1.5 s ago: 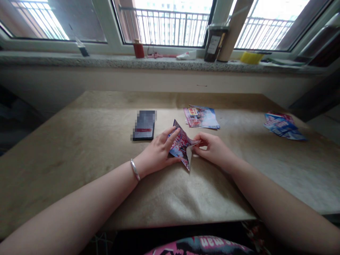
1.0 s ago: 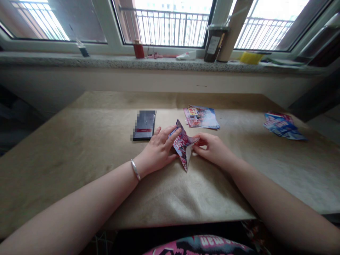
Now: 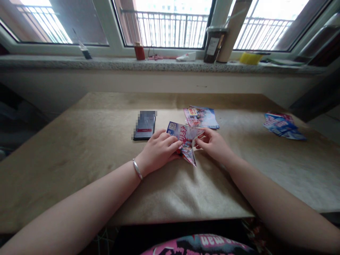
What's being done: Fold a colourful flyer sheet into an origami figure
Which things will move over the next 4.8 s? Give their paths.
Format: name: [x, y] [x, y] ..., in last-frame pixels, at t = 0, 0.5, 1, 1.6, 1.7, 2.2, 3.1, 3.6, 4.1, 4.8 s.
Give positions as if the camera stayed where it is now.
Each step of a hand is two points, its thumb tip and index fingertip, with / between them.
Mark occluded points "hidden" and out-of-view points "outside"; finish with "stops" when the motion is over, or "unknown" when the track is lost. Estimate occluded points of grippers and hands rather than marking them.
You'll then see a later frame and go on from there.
colourful creased flyer sheet: [185, 140] [186, 137] [186, 139] [185, 140] [186, 140] [183, 139] [186, 135] [189, 131] [189, 128] [192, 130]
left hand: [180, 155]/[181, 145] [179, 148]/[180, 148] [179, 148]/[181, 136] [186, 150]/[186, 125] [191, 153]/[188, 124] [185, 149]/[187, 119] [188, 138]/[189, 138] [188, 134]/[187, 128] [186, 133]/[188, 131] [187, 135]/[186, 136]
right hand: [195, 140]/[193, 135] [197, 142]/[194, 135] [197, 143]/[192, 138] [192, 140]/[194, 140] [192, 140]/[193, 140] [192, 140]/[190, 137] [191, 141]/[190, 137] [197, 135]/[195, 134] stops

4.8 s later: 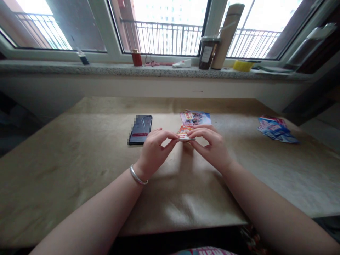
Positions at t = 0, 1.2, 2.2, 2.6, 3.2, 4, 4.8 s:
colourful creased flyer sheet: [184, 135] [182, 138] [182, 142] [182, 142] [182, 141] [182, 140] [182, 134]
left hand: [179, 140]/[178, 141] [182, 146]/[181, 147] [180, 146]/[178, 149] [180, 145]/[178, 150] [179, 145]/[176, 151] [177, 143]/[174, 149] [170, 134]/[173, 133]
right hand: [191, 140]/[189, 140] [187, 145]/[184, 146] [185, 147]/[183, 147] [186, 147]/[183, 148] [186, 146]/[185, 147] [188, 144]/[186, 145] [192, 137]/[190, 139]

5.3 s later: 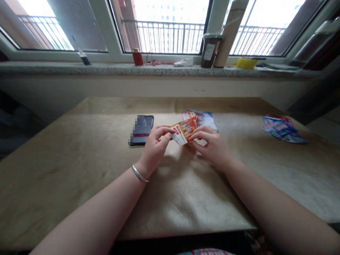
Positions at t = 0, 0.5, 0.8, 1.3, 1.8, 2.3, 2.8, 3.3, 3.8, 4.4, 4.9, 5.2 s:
colourful creased flyer sheet: [184, 131] [181, 137] [183, 135] [184, 140] [183, 142] [183, 142] [181, 138] [180, 140] [181, 140] [180, 138] stops
left hand: [170, 135]/[174, 134] [172, 139]/[177, 136] [176, 139]/[179, 135] [176, 144]/[177, 141] [179, 152]/[179, 149] [179, 156]/[180, 157] [182, 158]/[184, 157] [184, 160]/[190, 155] [184, 162]/[191, 158] [184, 162]/[192, 157] [183, 159]/[186, 149] [182, 159]/[184, 147]
right hand: [191, 141]/[190, 142] [193, 138]/[189, 134] [195, 138]/[194, 139] [195, 154]/[192, 155] [196, 152]/[191, 152] [196, 149]/[193, 151] [194, 144]/[193, 147] [194, 142]/[193, 143] [197, 137]/[194, 136] [196, 135]/[193, 135] [193, 140]/[192, 133] [193, 141]/[192, 137]

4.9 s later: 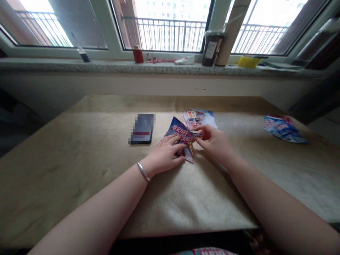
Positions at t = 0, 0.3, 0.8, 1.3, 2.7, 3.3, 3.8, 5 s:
colourful creased flyer sheet: [181, 137] [181, 136] [182, 138] [182, 141] [182, 140] [183, 140] [184, 132] [188, 137]
left hand: [184, 158]/[187, 148] [184, 158]/[186, 146] [184, 157]/[183, 143] [184, 159]/[180, 135] [183, 146]/[182, 137] [185, 145]/[187, 139] [187, 142]/[186, 139] [181, 141]/[183, 140]
right hand: [195, 138]/[194, 132] [195, 139]/[193, 136] [194, 140]/[193, 138] [193, 144]/[190, 142] [191, 143]/[189, 144] [193, 141]/[192, 143] stops

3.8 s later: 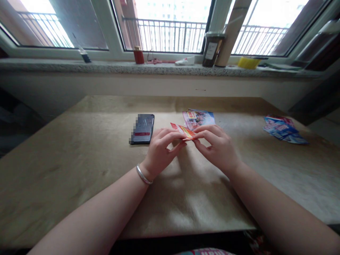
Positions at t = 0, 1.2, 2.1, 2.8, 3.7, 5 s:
colourful creased flyer sheet: [184, 133] [189, 138] [188, 142] stops
left hand: [187, 143]/[186, 140] [181, 142]/[183, 141] [183, 145]/[184, 147] [187, 148]/[186, 148] [184, 147]/[184, 150] [183, 146]/[182, 149]
right hand: [196, 140]/[194, 141] [196, 141]/[193, 143] [194, 146]/[190, 146] [191, 146]/[188, 147] [191, 147]/[190, 148] [194, 145]/[194, 147]

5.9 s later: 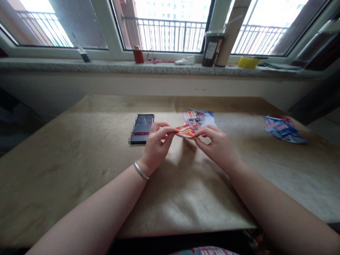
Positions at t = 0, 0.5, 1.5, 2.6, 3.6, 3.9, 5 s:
colourful creased flyer sheet: [185, 132] [184, 135] [186, 142] [181, 138] stops
left hand: [174, 134]/[178, 133] [171, 136]/[178, 135] [179, 143]/[183, 148] [172, 137]/[170, 139] [178, 150]/[184, 150] [179, 150]/[185, 150] [181, 155]/[190, 153]
right hand: [196, 138]/[194, 139] [193, 140]/[191, 141] [192, 147]/[189, 148] [195, 149]/[187, 147] [196, 147]/[190, 142] [197, 143]/[191, 141] [194, 139]/[191, 139]

